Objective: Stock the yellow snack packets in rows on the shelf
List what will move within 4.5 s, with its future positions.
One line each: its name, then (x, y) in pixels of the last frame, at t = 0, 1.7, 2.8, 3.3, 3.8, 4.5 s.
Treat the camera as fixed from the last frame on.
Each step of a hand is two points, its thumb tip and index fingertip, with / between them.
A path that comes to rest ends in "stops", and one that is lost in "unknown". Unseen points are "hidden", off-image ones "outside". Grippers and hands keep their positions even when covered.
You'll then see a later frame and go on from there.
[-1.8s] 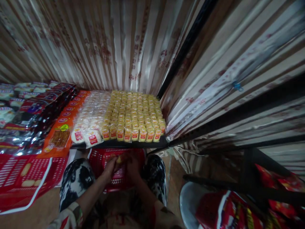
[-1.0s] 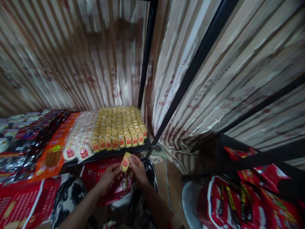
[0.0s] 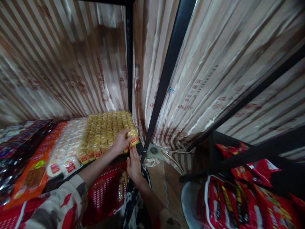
left hand: (131, 136)/(131, 131) (130, 158)/(135, 154) unknown
right hand: (129, 159)/(130, 147) (135, 153)/(136, 143) unknown

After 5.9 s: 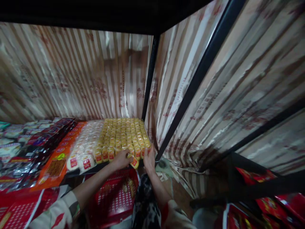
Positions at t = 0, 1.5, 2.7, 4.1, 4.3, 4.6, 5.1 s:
yellow snack packet with red label: (134, 162) (143, 154) hidden hidden hidden hidden (144, 152)
left hand: (132, 158)/(132, 158) (143, 154)/(144, 151) (154, 151)/(155, 147) (151, 147)/(155, 144) (149, 146)/(153, 144) (148, 148)/(150, 142) (153, 167)/(154, 163)
right hand: (147, 148)/(152, 144) (148, 166)/(150, 156) (146, 166)/(149, 156) unknown

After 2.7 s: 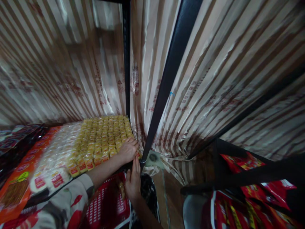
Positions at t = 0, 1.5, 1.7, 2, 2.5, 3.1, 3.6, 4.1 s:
left hand: (138, 151)/(140, 147) (136, 146)/(140, 143) (134, 146)/(138, 143) (132, 149)/(134, 142) (139, 168)/(140, 163) (135, 170)/(141, 163) (132, 168)/(137, 161) (128, 169)/(132, 161)

